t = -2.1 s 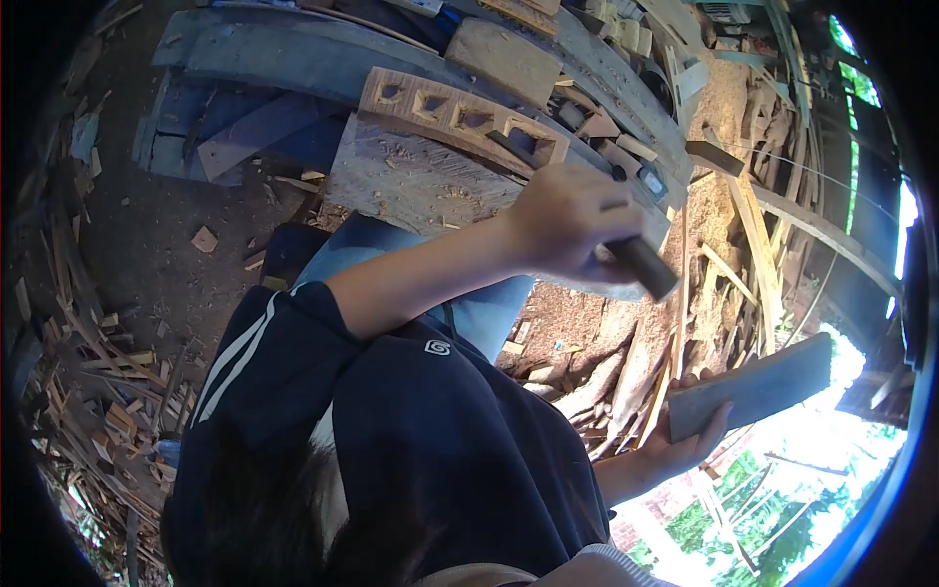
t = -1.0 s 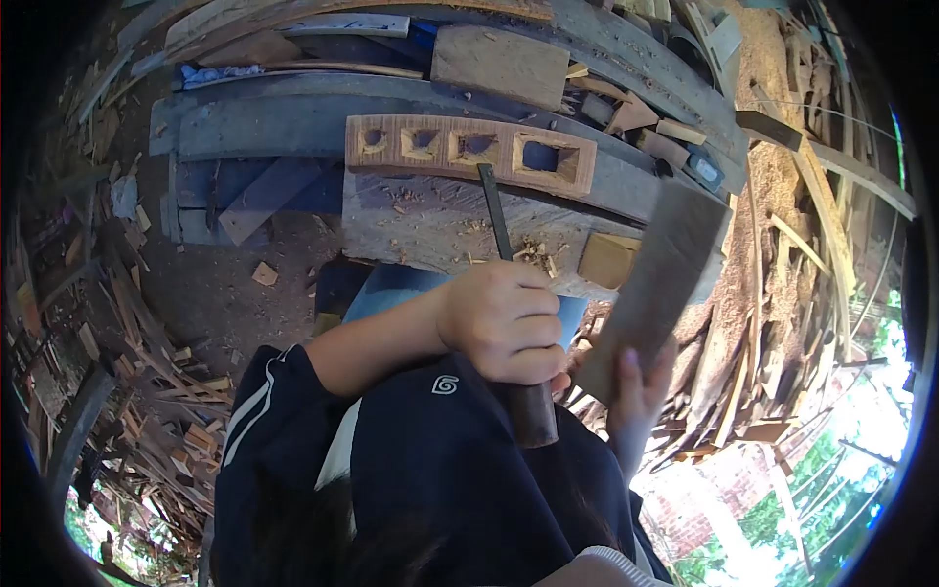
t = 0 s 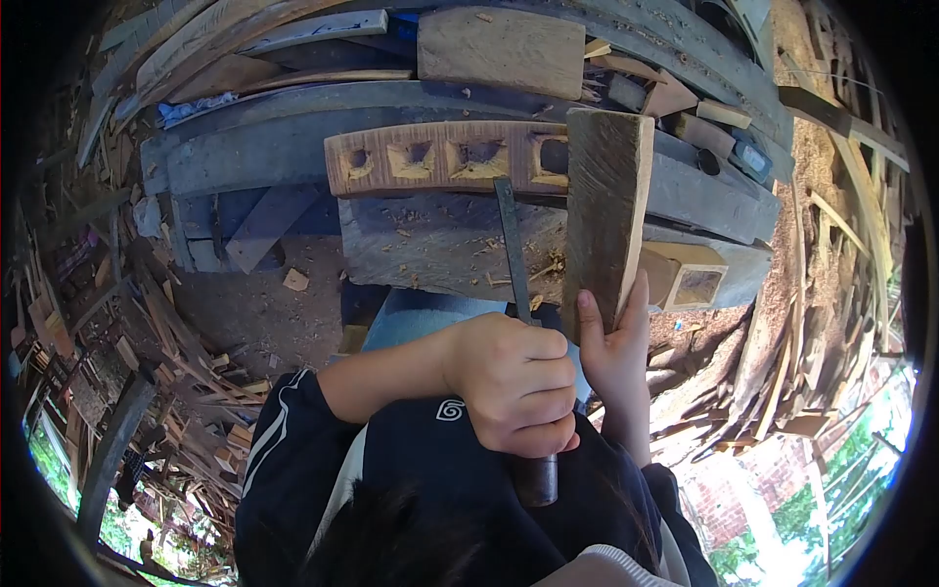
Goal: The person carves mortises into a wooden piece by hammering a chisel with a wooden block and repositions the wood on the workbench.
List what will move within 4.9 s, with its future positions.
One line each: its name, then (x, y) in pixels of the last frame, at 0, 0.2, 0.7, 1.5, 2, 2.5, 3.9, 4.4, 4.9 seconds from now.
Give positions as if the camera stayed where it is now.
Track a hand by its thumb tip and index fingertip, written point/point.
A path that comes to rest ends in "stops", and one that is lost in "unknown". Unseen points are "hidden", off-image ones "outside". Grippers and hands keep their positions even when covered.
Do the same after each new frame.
chisel with dark handle: (521, 308) (522, 306) (521, 304) (603, 382) (623, 359) (661, 364) (674, 200) (657, 190) (665, 184)
flat wooden mallet block: (606, 220) (605, 221) (608, 222) (776, 549) hidden hidden (842, 508) hidden hidden
left hand: (578, 432)/(553, 405) (577, 430)/(559, 403) (577, 435)/(555, 408) (632, 417)/(614, 389) (649, 399)/(623, 365) (683, 386)/(659, 364) (771, 248)/(760, 198) (763, 229)/(747, 192) (756, 225)/(741, 192)
right hand: (585, 291)/(613, 269) (586, 291)/(612, 268) (587, 293)/(619, 262) (672, 555)/(722, 489) outside/(737, 551) (726, 585)/(798, 534) (760, 547)/(815, 483) unknown

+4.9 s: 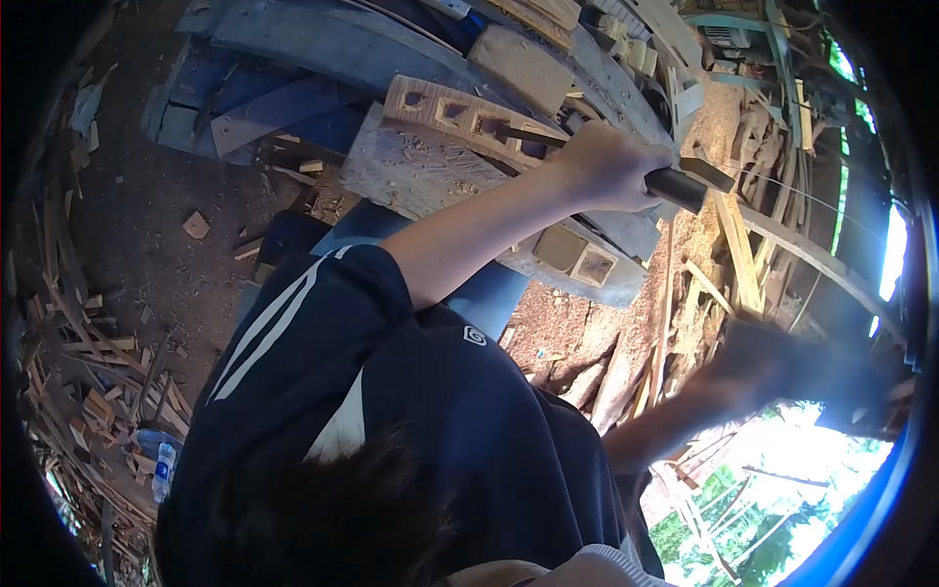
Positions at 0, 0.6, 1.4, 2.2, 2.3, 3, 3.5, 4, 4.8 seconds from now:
chisel with dark handle: (609, 164) (601, 164) (602, 168) (585, 175) (595, 182) (595, 196) (594, 171) (593, 145) (579, 124)
flat wooden mallet block: (814, 370) (794, 302) (784, 341) (743, 272) (717, 275) (657, 303) (693, 295) (790, 361) (833, 422)
left hand: (656, 193)/(650, 174) (649, 196)/(646, 175) (641, 195)/(642, 172) (629, 209)/(635, 191) (634, 220)/(646, 201) (641, 246)/(630, 215) (647, 212)/(643, 186) (657, 176)/(650, 151) (648, 131)/(631, 116)
right hand: (788, 353)/(775, 313) (756, 344)/(754, 313) (742, 336)/(747, 317) (743, 299)/(726, 257) (717, 299)/(698, 260) (655, 326)/(637, 296) (683, 322)/(666, 290) (760, 390)/(749, 334) (810, 381)/(812, 333)

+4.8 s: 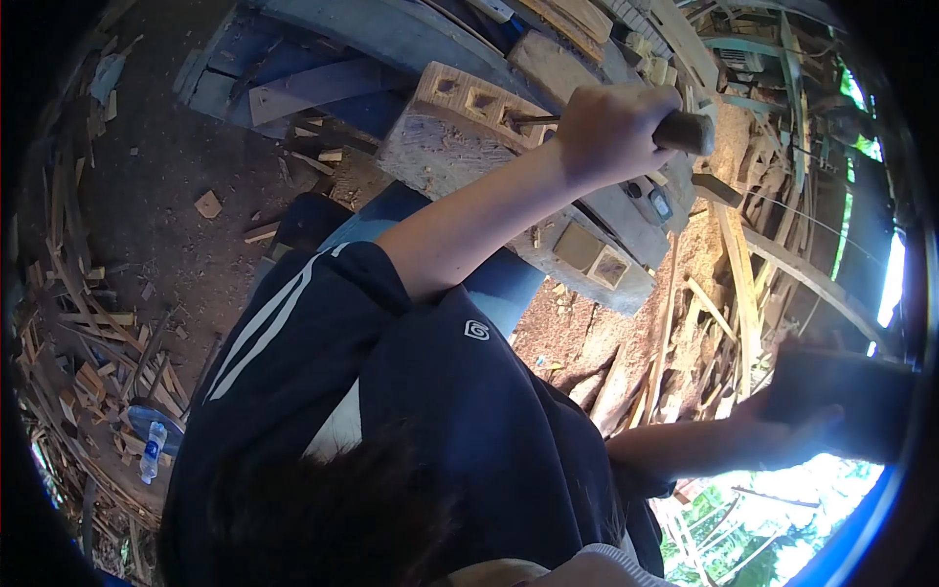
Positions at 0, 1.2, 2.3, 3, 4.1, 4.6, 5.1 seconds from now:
chisel with dark handle: (616, 125) (608, 159) (640, 209) (669, 182) (668, 177) (671, 163) (664, 163)
flat wooden mallet block: (839, 399) (825, 372) (739, 346) (787, 317) (805, 303) (849, 380) (768, 232)
wooden piece with four mortises: (502, 114) (495, 128) (555, 122) stops
left hand: (676, 136)/(663, 122) (664, 181)/(663, 154) (663, 250)/(666, 230) (718, 223)/(712, 200) (712, 216)/(711, 193) (714, 197)/(710, 172) (710, 196)/(705, 171)
right hand: (818, 360)/(817, 321) (806, 387)/(787, 359) (720, 381)/(723, 355) (756, 355)/(762, 331) (764, 354)/(759, 339) (746, 315)/(758, 308) (754, 288)/(764, 275)

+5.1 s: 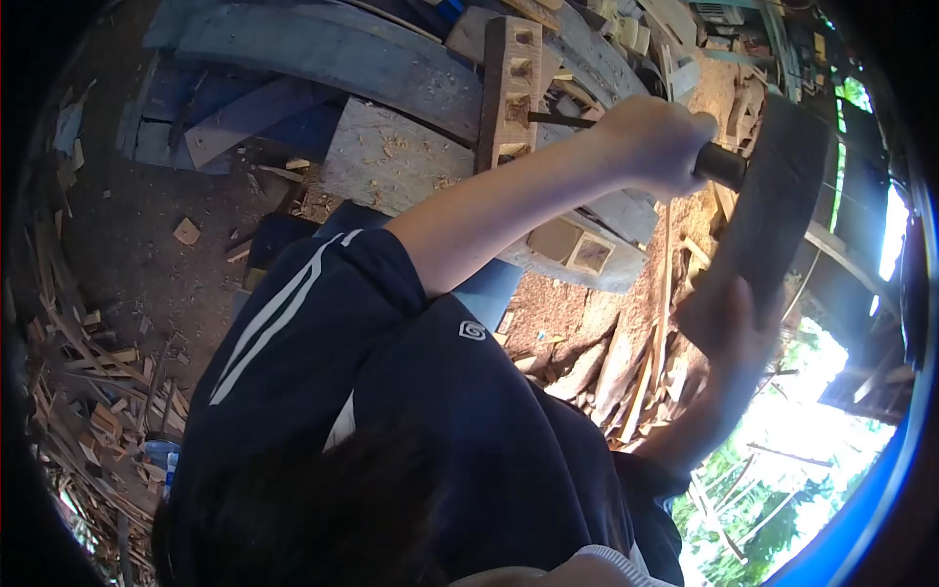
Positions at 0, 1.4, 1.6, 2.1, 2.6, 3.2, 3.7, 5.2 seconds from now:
chisel with dark handle: (638, 142) (635, 143) (632, 141) (630, 138) (629, 143) (633, 143) (668, 144) (670, 167)
flat wooden mallet block: (766, 220) (754, 210) (839, 351) (753, 209) (767, 230) (818, 344) (695, 269) (589, 166)
left hand: (695, 178)/(688, 149) (683, 171)/(681, 144) (682, 173)/(681, 143) (682, 174)/(681, 133) (680, 178)/(683, 133) (680, 175)/(680, 135) (678, 169)/(683, 129) (531, 86)/(545, 43)
right hand: (748, 290)/(761, 268) (726, 268)/(759, 251) (816, 332)/(818, 299) (759, 257)/(766, 243) (766, 286)/(768, 259) (780, 318)/(791, 292) (675, 330)/(692, 304) (753, 162)/(736, 172)

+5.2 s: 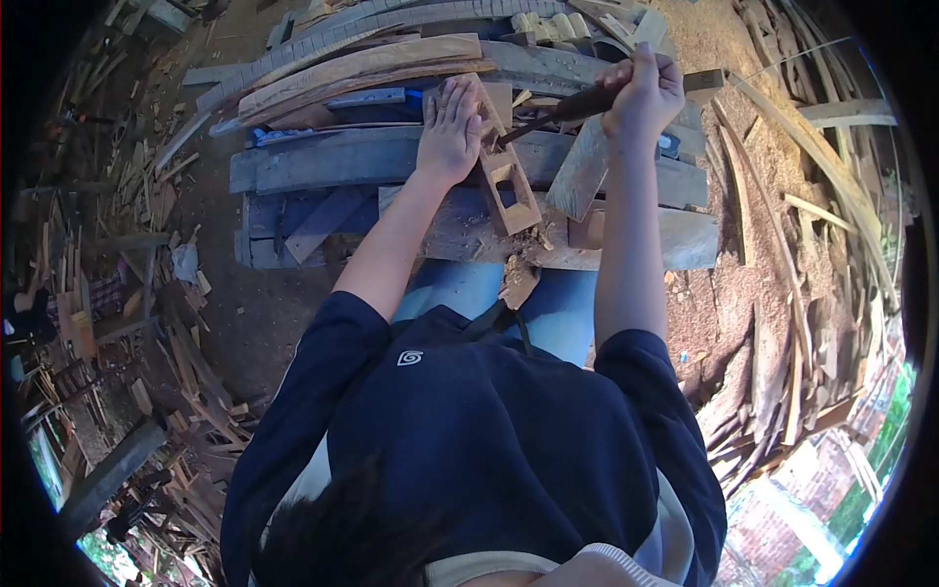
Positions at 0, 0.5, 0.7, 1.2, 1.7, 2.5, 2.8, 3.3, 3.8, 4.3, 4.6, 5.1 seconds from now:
chisel with dark handle: (580, 106) (590, 134) (606, 164) (611, 202) (618, 206) (594, 215) stops
left hand: (482, 121)/(472, 85) (477, 122)/(472, 85) (486, 131)/(480, 105) (496, 153)/(489, 135) (483, 144)/(481, 131) (496, 147)/(481, 101) (499, 152)/(490, 102) (493, 155)/(485, 105) (493, 149)/(489, 104) (493, 145)/(495, 116) (495, 138)/(495, 124) (474, 102)/(476, 91)
right hand: (639, 43)/(636, 63) (664, 107)/(662, 117) (697, 164)/(690, 175) (692, 212)/(682, 218) (695, 213)/(686, 220) (665, 205)/(657, 218) stops

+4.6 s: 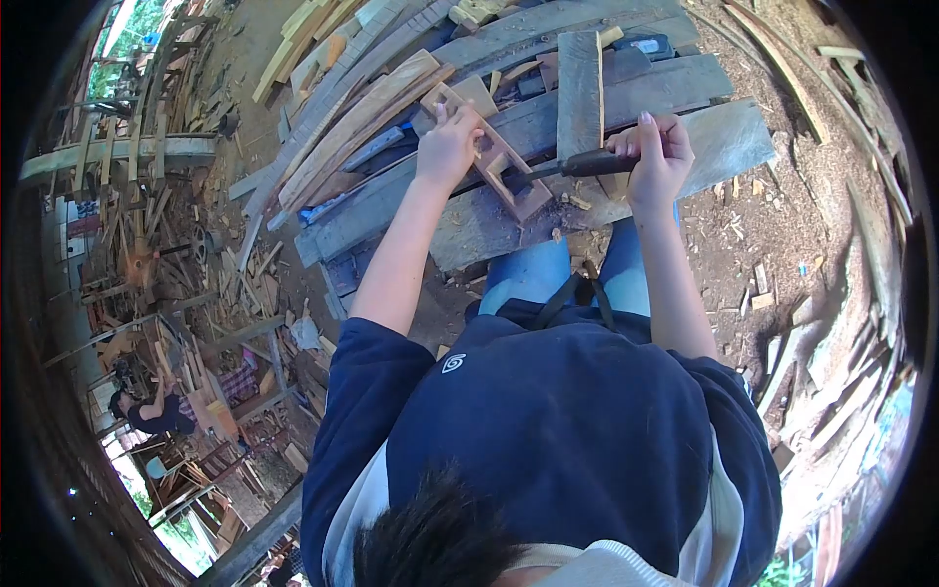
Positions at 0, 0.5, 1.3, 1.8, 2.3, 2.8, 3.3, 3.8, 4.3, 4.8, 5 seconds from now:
chisel with dark handle: (581, 164) (581, 163) (583, 172) (652, 188) (651, 201) (664, 212) (638, 192) (499, 141) (447, 121) (421, 110) (497, 87)
wooden piece with four mortises: (486, 151) (484, 151) (484, 151) (488, 144) (454, 122) (467, 143) (472, 156) (466, 158) (458, 161) (430, 178) (430, 178)
left hand: (480, 131)/(473, 119) (436, 113)/(433, 104) (454, 134)/(432, 131) (507, 166)/(474, 157) (421, 170)/(414, 140) (439, 185)/(435, 152) (432, 156)/(425, 139) (460, 192)/(427, 155) (460, 189)/(427, 152) (480, 94)/(466, 73) (523, 89)/(502, 73)
right hand: (643, 115)/(647, 134) (642, 112)/(644, 131) (650, 126)/(649, 144) (756, 167)/(747, 182) (745, 170)/(739, 186) (754, 179)/(748, 198) (753, 164)/(744, 181) (582, 78)/(576, 89) (449, 39)/(457, 51) (379, 65)/(391, 52) (550, 97)/(565, 88)

